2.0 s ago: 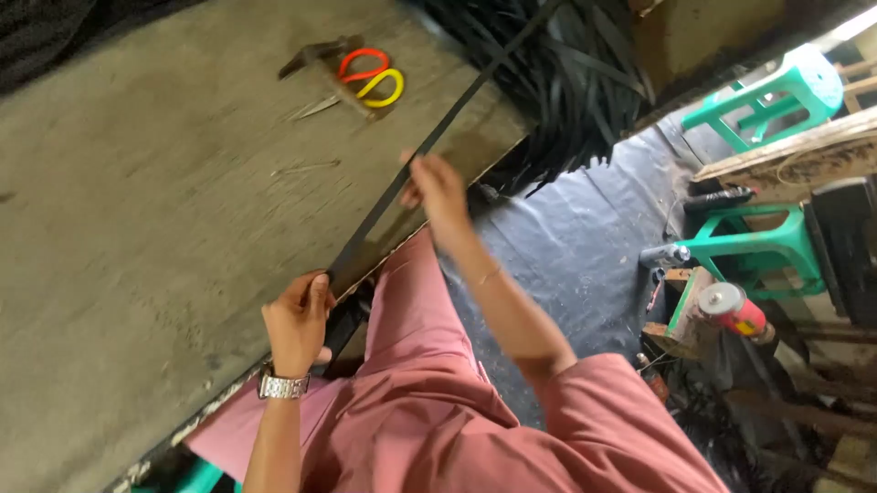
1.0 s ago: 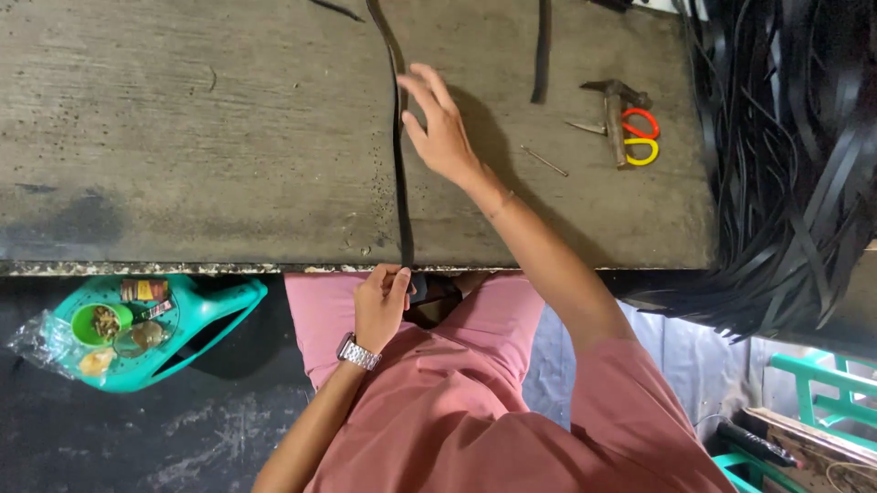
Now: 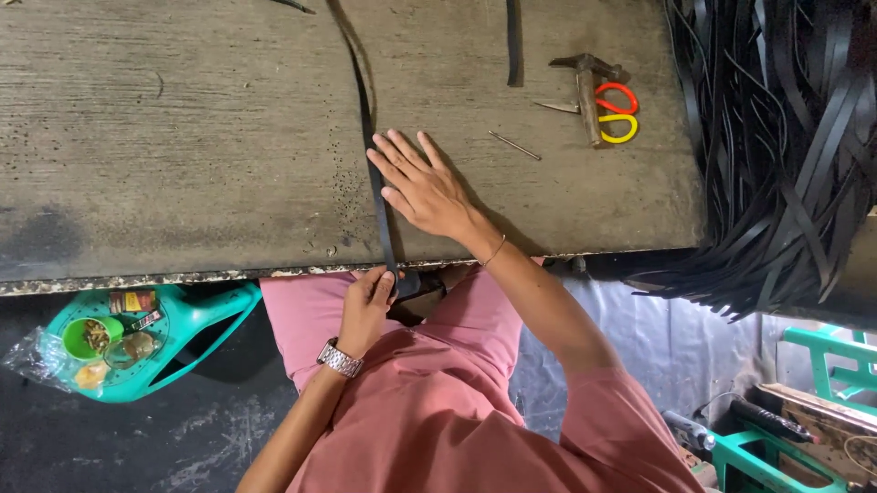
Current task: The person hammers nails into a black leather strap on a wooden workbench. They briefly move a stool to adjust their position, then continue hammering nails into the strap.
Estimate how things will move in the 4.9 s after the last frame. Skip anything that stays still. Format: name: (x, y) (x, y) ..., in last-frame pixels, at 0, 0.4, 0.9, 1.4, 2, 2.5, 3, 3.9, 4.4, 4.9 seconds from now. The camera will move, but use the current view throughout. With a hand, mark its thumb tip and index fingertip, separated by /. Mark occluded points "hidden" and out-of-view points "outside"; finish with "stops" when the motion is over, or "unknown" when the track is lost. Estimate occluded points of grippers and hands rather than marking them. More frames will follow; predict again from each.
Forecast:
long black leather strap: (367, 123) (347, 131) (432, 109) (402, 105) (410, 127) (402, 120) stops
left hand: (386, 275)/(403, 279) (375, 271)/(393, 271) (398, 271)/(412, 275) (402, 272)/(413, 277) (371, 197)/(368, 181) (401, 199)/(389, 167) (403, 201)/(393, 163) stops
right hand: (382, 189)/(365, 153) (431, 155)/(451, 117) (393, 174)/(389, 127) (388, 163)/(386, 112) (391, 157)/(388, 106) (413, 147)/(409, 113) (487, 177)/(479, 171) (471, 179)/(470, 174) (465, 182)/(469, 172) (526, 169)/(534, 148)

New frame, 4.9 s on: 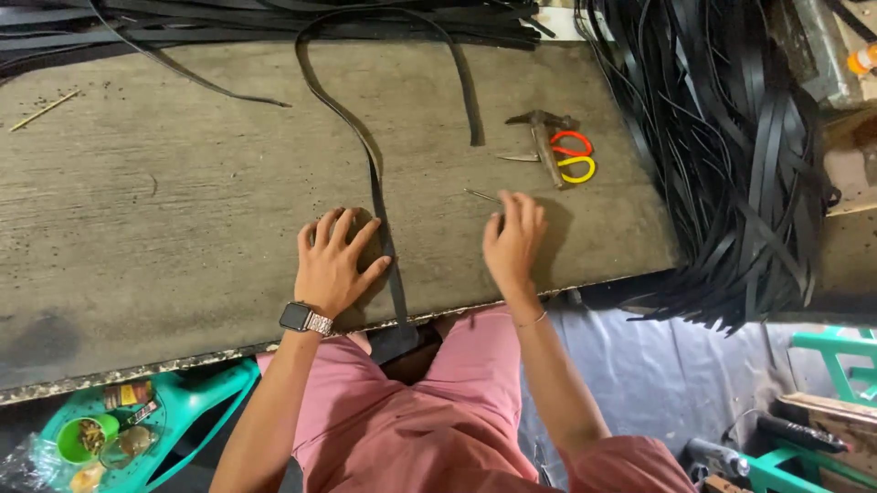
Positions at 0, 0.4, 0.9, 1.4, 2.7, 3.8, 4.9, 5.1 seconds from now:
long steel nail: (485, 196) (481, 199) (398, 278) (345, 235) (352, 239) stops
left hand: (386, 259)/(377, 225) (386, 258)/(377, 223) (387, 290)/(394, 278) (360, 239)/(362, 240) stops
right hand: (496, 216)/(500, 196) (492, 213)/(496, 213) (398, 288)/(403, 271) (386, 266)/(371, 230) (367, 288)/(364, 222) stops

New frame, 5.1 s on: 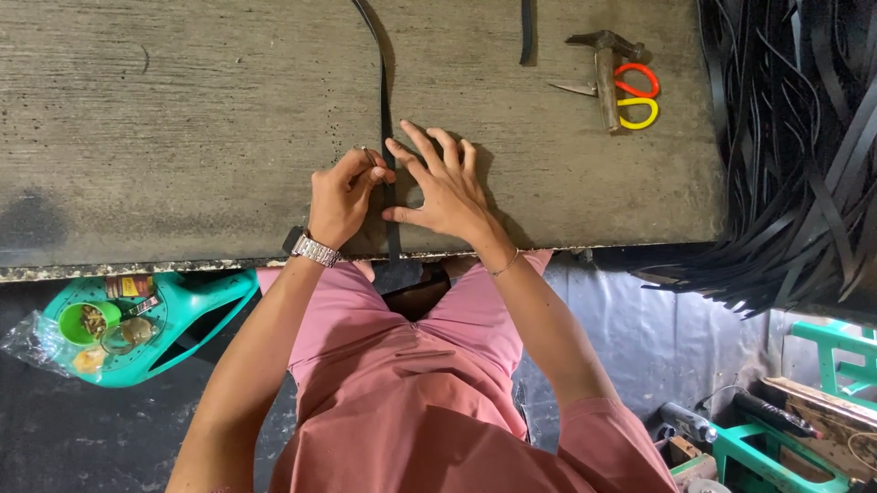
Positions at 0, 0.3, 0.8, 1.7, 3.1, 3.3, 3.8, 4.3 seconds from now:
long steel nail: (371, 157) (377, 163) (390, 175) (392, 172) (385, 169) (374, 156) (354, 137) (369, 139)
wooden-handled hammer: (604, 74) (604, 74) (604, 74) (454, 175) (504, 121) stops
left hand: (381, 165)/(383, 165) (387, 169)/(389, 172) (386, 174)/(392, 181) (384, 175)/(392, 172) (389, 179)/(384, 180) (377, 146)/(376, 155) (371, 134)/(374, 145) (376, 145)/(379, 151)
right hand: (380, 218)/(386, 141) (381, 218)/(386, 142) (558, 108)/(593, 92) (451, 208)/(466, 212) (388, 188)/(393, 173) (387, 192)/(398, 177) (380, 202)/(385, 166) (380, 204)/(399, 171)

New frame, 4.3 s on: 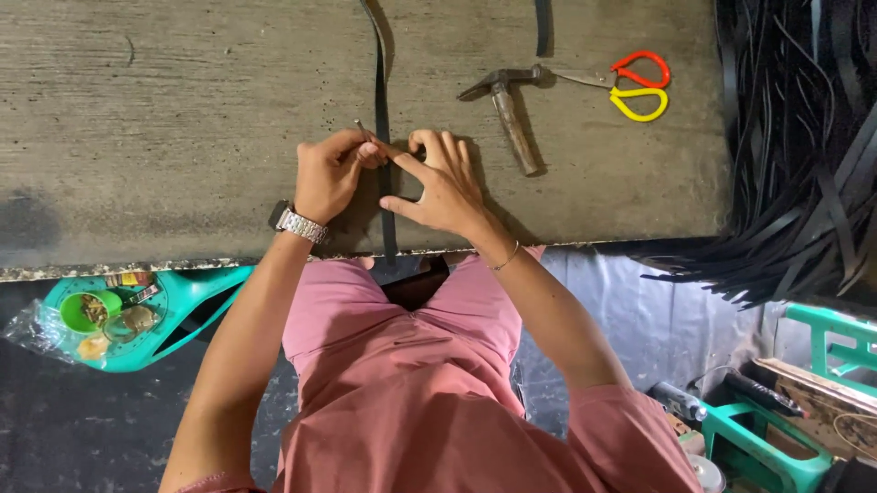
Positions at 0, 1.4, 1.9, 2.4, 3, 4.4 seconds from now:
long steel nail: (367, 134) (384, 151) (390, 155) (393, 154) (391, 158) (346, 112)
wooden-handled hammer: (508, 114) (487, 119) (432, 190) (593, 172) (510, 117) (501, 108)
left hand: (375, 141)/(378, 147) (381, 159)/(379, 163) (383, 158)/(382, 165) (387, 156)/(386, 161) (392, 169)/(389, 163) (342, 113)/(353, 114)
right hand: (380, 203)/(399, 167) (480, 145)/(493, 154) (449, 205)/(468, 198) (448, 187)/(465, 196) (515, 124)/(532, 107) (385, 181)/(384, 165)

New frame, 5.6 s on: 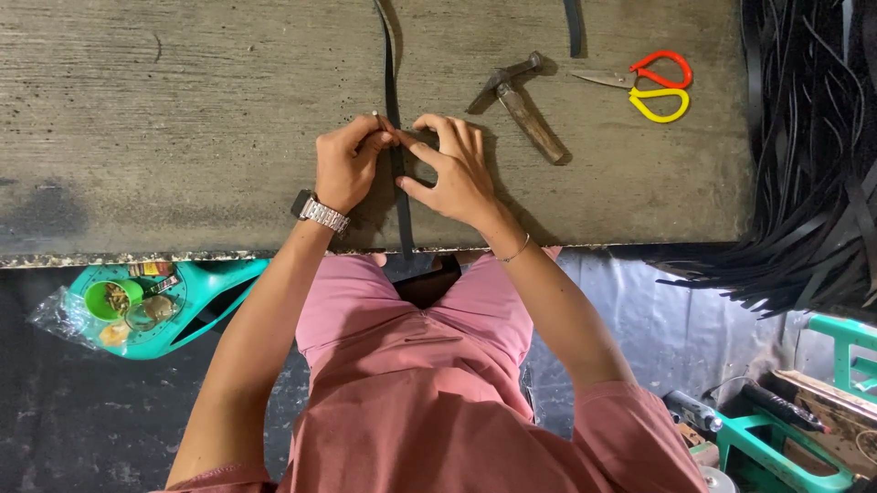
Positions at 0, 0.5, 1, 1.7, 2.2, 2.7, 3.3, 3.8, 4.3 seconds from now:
long steel nail: (380, 120) (390, 128) (395, 132) (404, 133) (401, 135) (358, 88) (369, 98) stops
wooden-handled hammer: (521, 110) (521, 110) (461, 134) (496, 133) (539, 93) stops
left hand: (387, 129)/(390, 134) (390, 135)/(394, 143) (395, 137)/(395, 147) (399, 137)/(405, 143) (406, 148)/(401, 143) (357, 77)/(369, 97) (383, 104)/(386, 111) stops
right hand: (400, 181)/(409, 155) (472, 128)/(491, 93) (452, 165)/(476, 147) (500, 163)/(520, 144) (416, 158)/(406, 124) (394, 164)/(391, 118) stops

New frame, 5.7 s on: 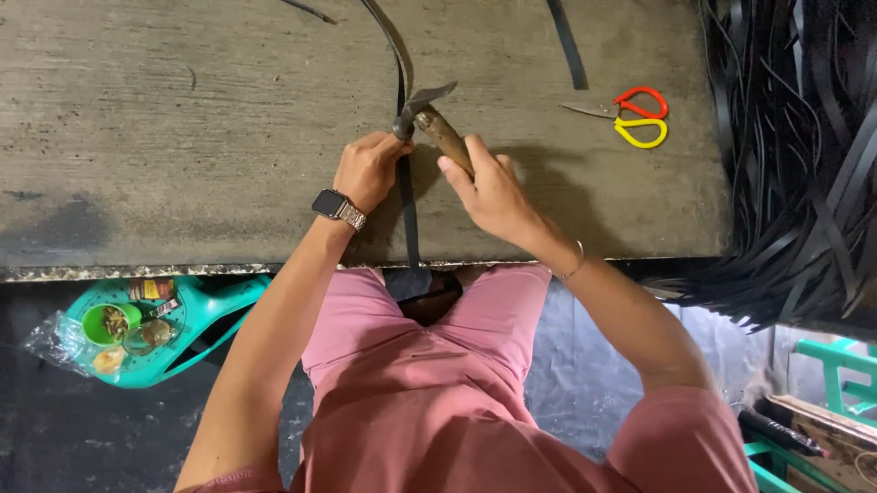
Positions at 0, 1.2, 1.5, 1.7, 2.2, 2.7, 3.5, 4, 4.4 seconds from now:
long steel nail: hidden (410, 140) (406, 136) (371, 111) (360, 116) (386, 163) (406, 179) stops
wooden-handled hammer: (438, 130) (513, 107) (513, 107) (513, 107) (513, 107) (513, 107) (513, 107) (453, 178) (448, 169)
left hand: (403, 145)/(403, 150) (412, 150)/(408, 147) (405, 145)/(401, 147) (377, 108)/(385, 122) (359, 108)/(370, 118) (398, 171)/(399, 175) (401, 182)/(402, 189) stops
right hand: (447, 161)/(463, 168) (468, 132)/(473, 111) (407, 170)/(412, 153) (407, 172)/(409, 150) (406, 182)/(404, 166) (407, 205)/(405, 174) (496, 128)/(529, 98) (447, 207)/(457, 194) (448, 201)/(466, 205)

